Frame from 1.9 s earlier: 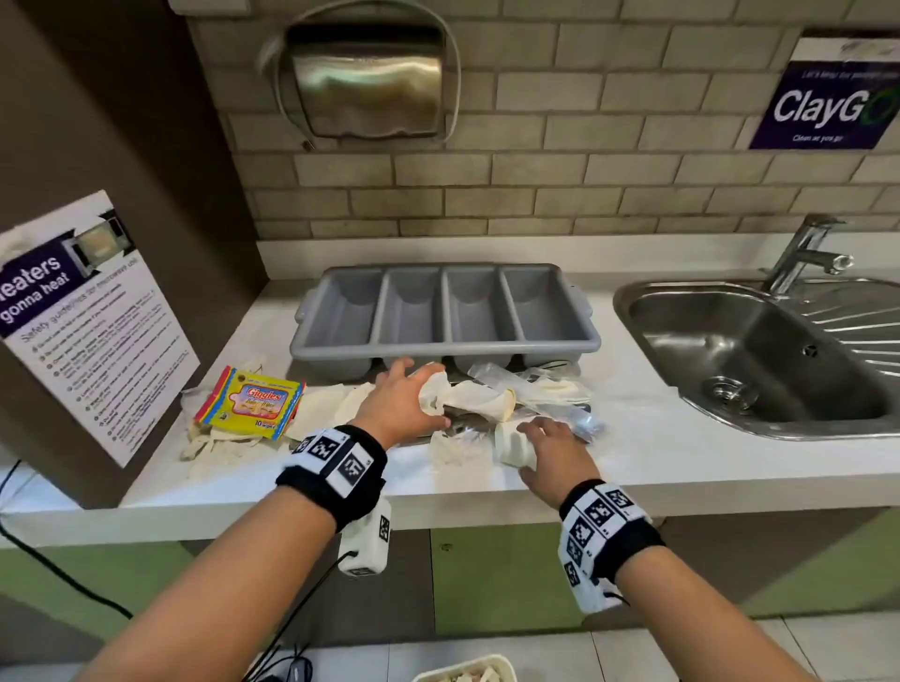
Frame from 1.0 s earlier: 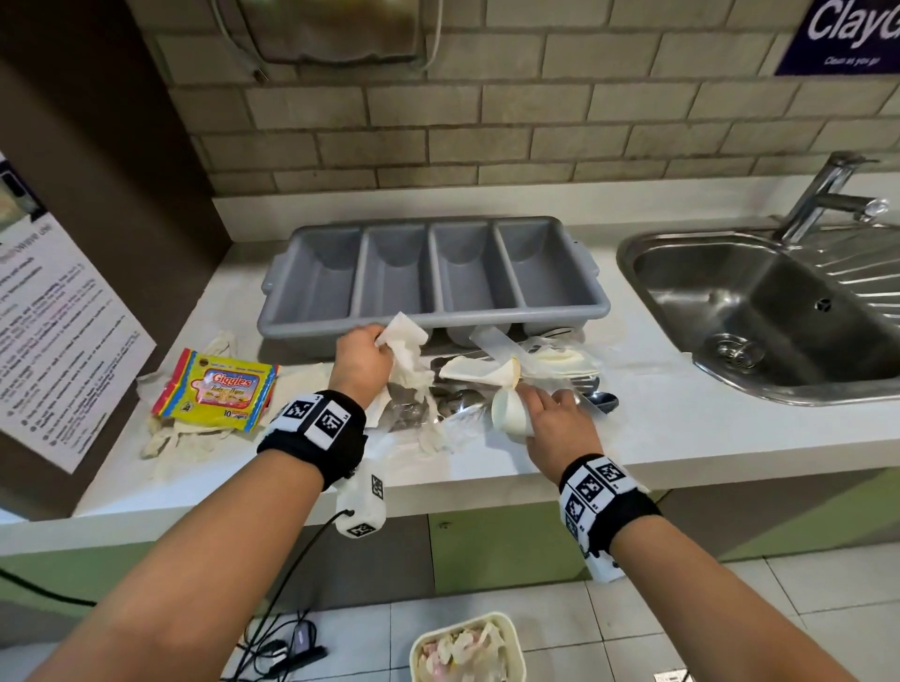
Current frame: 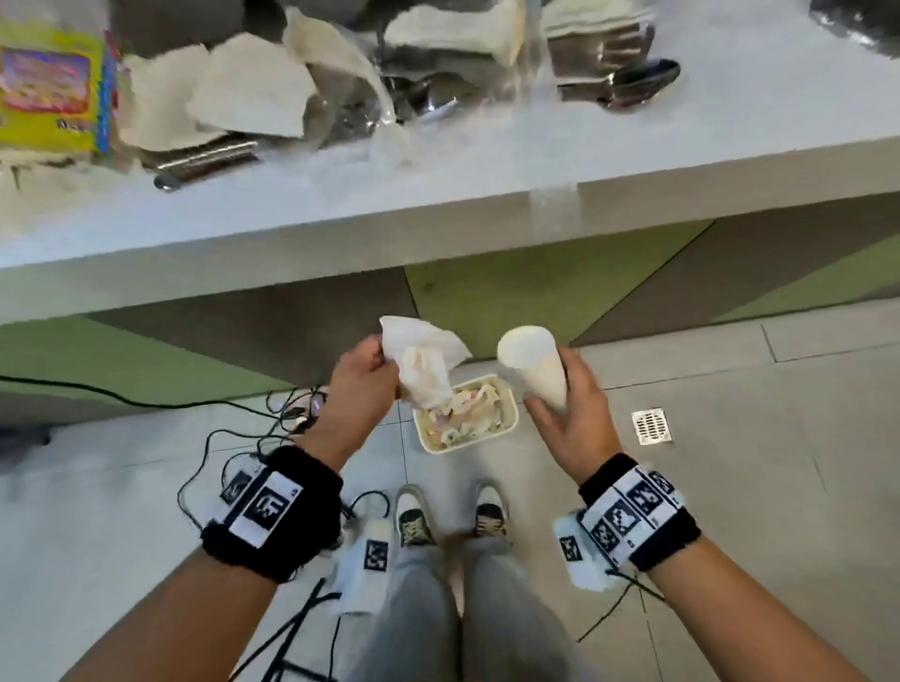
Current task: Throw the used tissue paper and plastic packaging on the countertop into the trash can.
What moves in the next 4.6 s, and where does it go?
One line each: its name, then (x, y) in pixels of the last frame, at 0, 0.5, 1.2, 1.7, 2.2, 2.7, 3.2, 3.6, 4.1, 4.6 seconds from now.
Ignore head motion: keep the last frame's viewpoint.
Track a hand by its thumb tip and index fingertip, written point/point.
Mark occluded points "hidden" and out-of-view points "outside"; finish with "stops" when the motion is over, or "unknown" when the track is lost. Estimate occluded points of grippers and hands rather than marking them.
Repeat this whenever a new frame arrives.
crumpled white tissue: (420, 359) (448, 406) (451, 417) stops
white paper cup: (534, 366) (489, 404) (490, 418) stops
crushed paper cup with round rim: (457, 28) (457, 28) (457, 28) (457, 28) (457, 28) (492, 38) outside outside (335, 15) (316, 8)
long clear plastic wrapper: (541, 120) (541, 120) (541, 120) (541, 120) (541, 120) (523, 57) (416, 100) (412, 114) (417, 129) (409, 110)
left hand: (398, 358)/(410, 343) (436, 403)/(450, 398) (445, 401)/(450, 396) (513, 340)/(521, 339) (448, 68)/(440, 13) (454, 42)/(469, 12) outside (301, 14)/outside (295, 66)/(314, 43) (285, 59)/(297, 29)
right hand: (528, 394)/(547, 345) (503, 422)/(501, 394) (506, 422)/(500, 401) (549, 363)/(531, 331) (591, 138)/(588, 94) (516, 122)/(548, 59) (458, 121)/(437, 75) (455, 144)/(455, 129) (420, 137)/(440, 100) (473, 117)/(461, 91)

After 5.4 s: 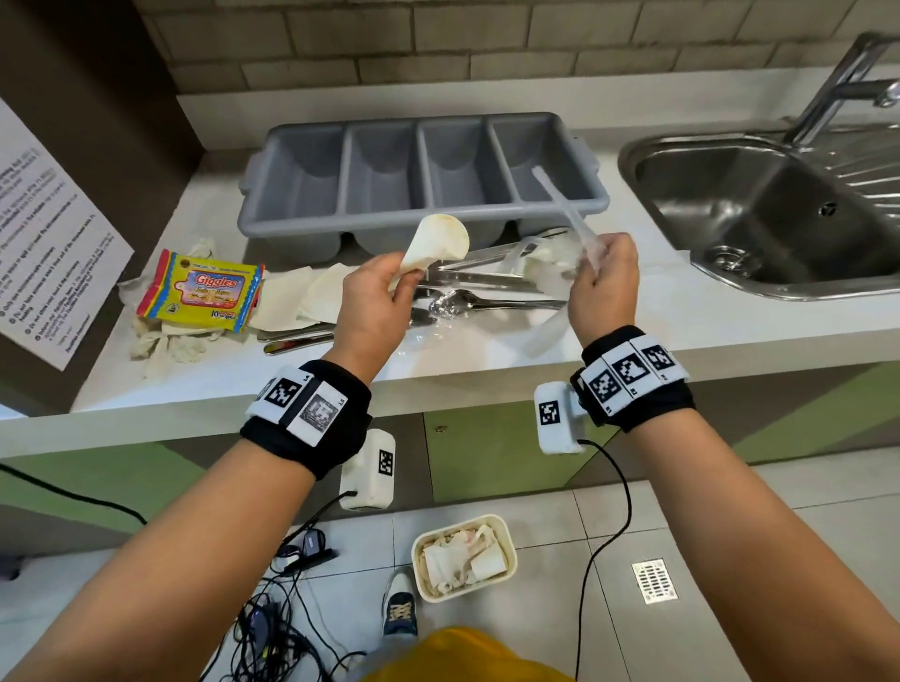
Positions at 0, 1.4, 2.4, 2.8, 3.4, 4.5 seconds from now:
crushed paper cup with round rim: (435, 243) (447, 546) (446, 558) (459, 563) stops
long clear plastic wrapper: (570, 232) (468, 544) (468, 555) (487, 553) stops
flattened white paper cup: (328, 293) (328, 293) (328, 293) (328, 293) (328, 293) (359, 291)
small clear plastic wrapper: (425, 331) (425, 331) (425, 331) (425, 331) (425, 331) (370, 285)
left hand: (411, 270)/(416, 259) (437, 552)/(440, 541) (433, 569)/(435, 546) (447, 549)/(456, 536) (503, 452)/(511, 438) (364, 319)/(341, 257)
right hand: (588, 259)/(585, 246) (490, 543)/(475, 532) (478, 572)/(474, 540) (505, 556)/(498, 540) (576, 471)/(559, 451) (416, 316)/(410, 306)

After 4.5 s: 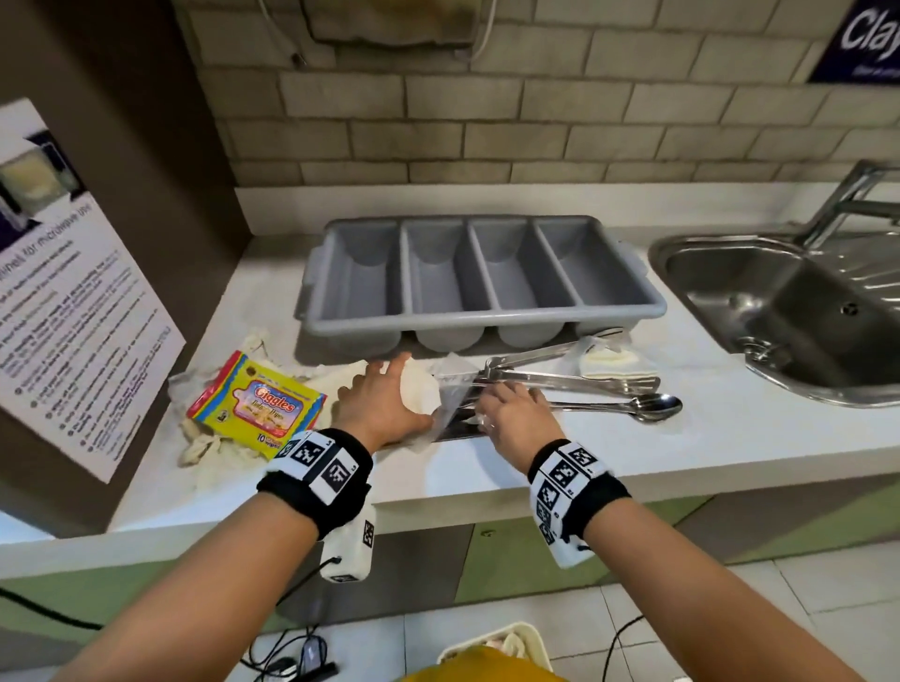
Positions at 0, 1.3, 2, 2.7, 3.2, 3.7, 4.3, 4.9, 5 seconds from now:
flattened white paper cup: (415, 387) (408, 362) (606, 550) (506, 681) (484, 672) (475, 661) (475, 677) stops
small clear plastic wrapper: (457, 398) (477, 385) (643, 563) (523, 677) (496, 681) outside (508, 677) stops
left hand: (431, 423)/(404, 355) (417, 393)/(398, 335) (625, 608)/(588, 509) (503, 674)/(498, 663) (490, 668)/(481, 671) (484, 676)/(463, 662) outside/(476, 674) (588, 628)/(587, 629) (595, 588)/(592, 576)
right hand: (487, 422)/(477, 409) (506, 384)/(473, 362) (672, 556)/(642, 537) outside/(528, 678) (509, 674)/(491, 657) (498, 668)/(486, 660) outside/(517, 658) (610, 635)/(600, 615) (644, 605)/(632, 584)

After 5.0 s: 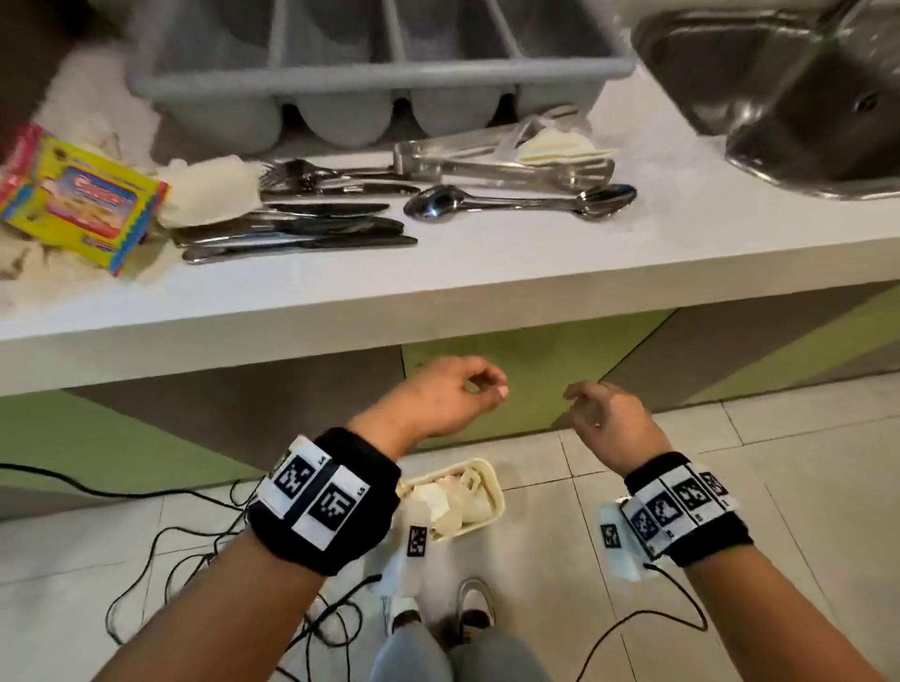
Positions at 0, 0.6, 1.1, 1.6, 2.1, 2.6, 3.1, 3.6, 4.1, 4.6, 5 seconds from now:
folded cream paper piece: (558, 145) (558, 145) (558, 145) (579, 147) (577, 135) (580, 116) (574, 131) (571, 105) (549, 179) (417, 424) (439, 463)
clear plastic bag: (557, 128) (557, 128) (557, 128) (622, 156) (646, 131) (679, 152) (662, 201) (667, 218) (620, 292) (497, 451) (470, 484)
left hand: (507, 389)/(509, 382) (498, 165)/(494, 147) (583, 159)/(577, 132) (575, 164)/(573, 148) (563, 139)/(563, 145) (569, 116)/(563, 109) (548, 130)/(556, 122) (538, 102)/(540, 98) (494, 182)/(500, 179) (385, 439)/(389, 433) (409, 473)/(410, 472)
right hand: (569, 412)/(560, 396) (682, 239)/(677, 222) (638, 161)/(635, 124) (622, 185)/(609, 160) (678, 130)/(662, 124) (714, 142)/(724, 91) (650, 211)/(645, 176) (691, 185)/(682, 190) (642, 248)/(676, 253) (505, 426)/(509, 431) (481, 470)/(473, 474)

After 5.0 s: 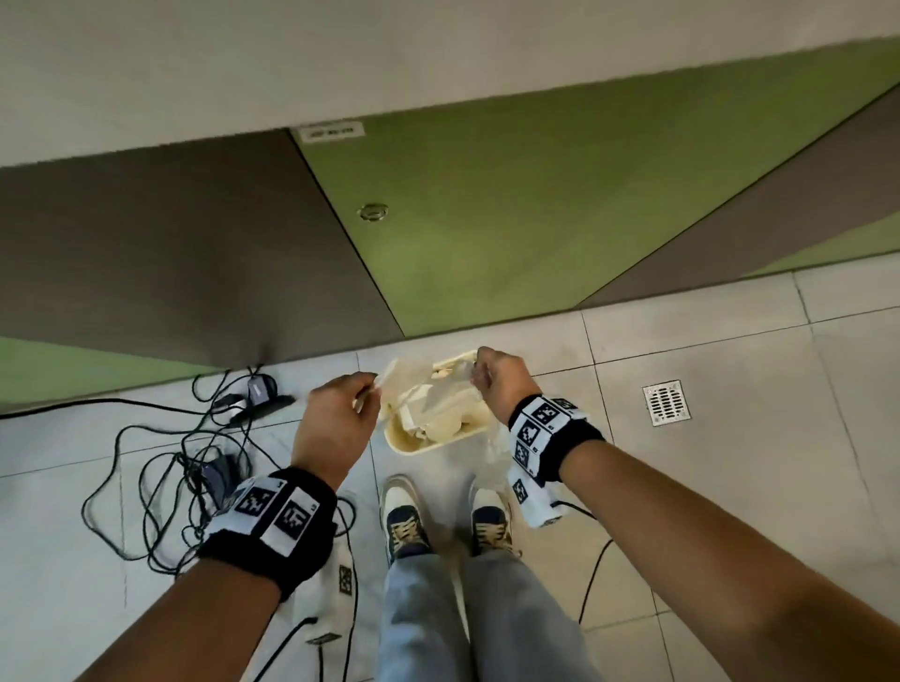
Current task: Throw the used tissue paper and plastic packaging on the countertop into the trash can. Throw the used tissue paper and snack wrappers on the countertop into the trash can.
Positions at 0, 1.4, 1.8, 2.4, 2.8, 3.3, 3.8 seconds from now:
folded cream paper piece: (422, 370) (433, 397) (425, 404) stops
left hand: (374, 387)/(378, 384) (448, 426)/(445, 395) (440, 424)/(439, 401) (435, 404)/(447, 395) (423, 364)/(441, 309) unknown
right hand: (485, 376)/(473, 382) (486, 403)/(469, 389) unknown

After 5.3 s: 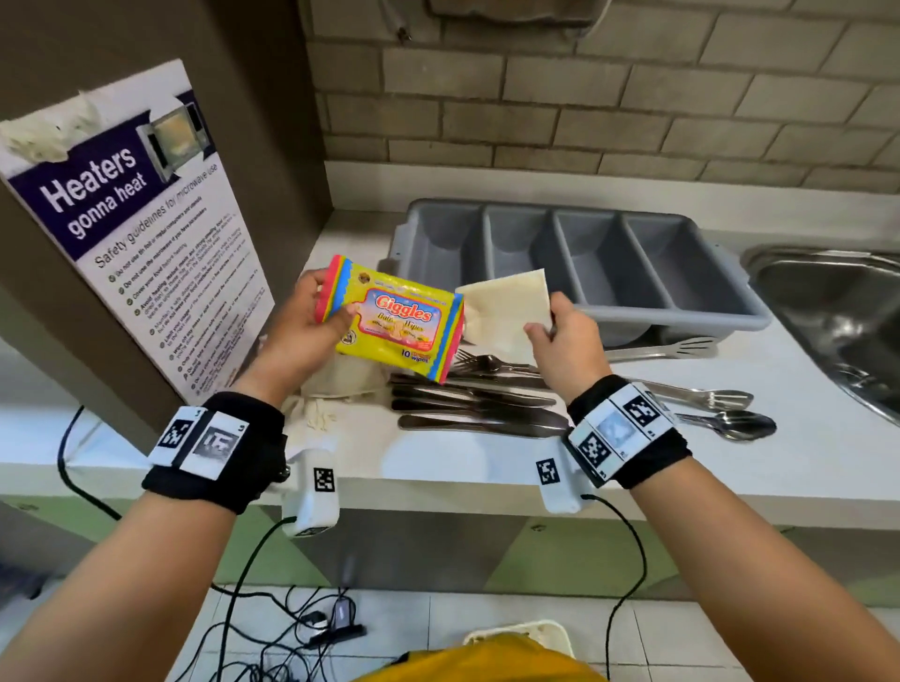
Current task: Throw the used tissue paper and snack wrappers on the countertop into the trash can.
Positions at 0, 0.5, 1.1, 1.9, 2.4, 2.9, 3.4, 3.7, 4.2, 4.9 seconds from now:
yellow Giggles wipes packet: (394, 318) (637, 514) outside (506, 658) (518, 664) (518, 664) (518, 664) (518, 664) hidden hidden
flattened cream paper cup: (503, 312) (775, 502) outside (533, 668) (549, 668) (549, 668) (549, 668) (549, 668) hidden hidden
flattened tapered paper cup: (345, 377) (345, 377) (345, 377) (345, 377) (345, 377) (345, 377) (345, 377) (345, 377) (345, 377) (336, 355)
shredded tissue and plastic scraps: (315, 412) (315, 412) (315, 412) (315, 412) (315, 412) (315, 412) (315, 412) (315, 412) (315, 412) (309, 352)
left hand: (351, 310)/(349, 282) (585, 490)/(603, 479) outside/(511, 668) (494, 676)/(499, 659) (502, 681)/(503, 669) (591, 654)/(593, 635) (544, 541)/(543, 511) (373, 430)/(370, 408) (295, 386)/(289, 352) (296, 359)/(310, 362)
right hand: (526, 321)/(530, 314) (790, 510)/(799, 505) outside/(665, 668) (552, 677)/(552, 660) outside/(579, 680) outside/(692, 665) (695, 605)/(665, 570) (543, 485)/(525, 465) (403, 392)/(393, 367) (364, 350)/(341, 315)

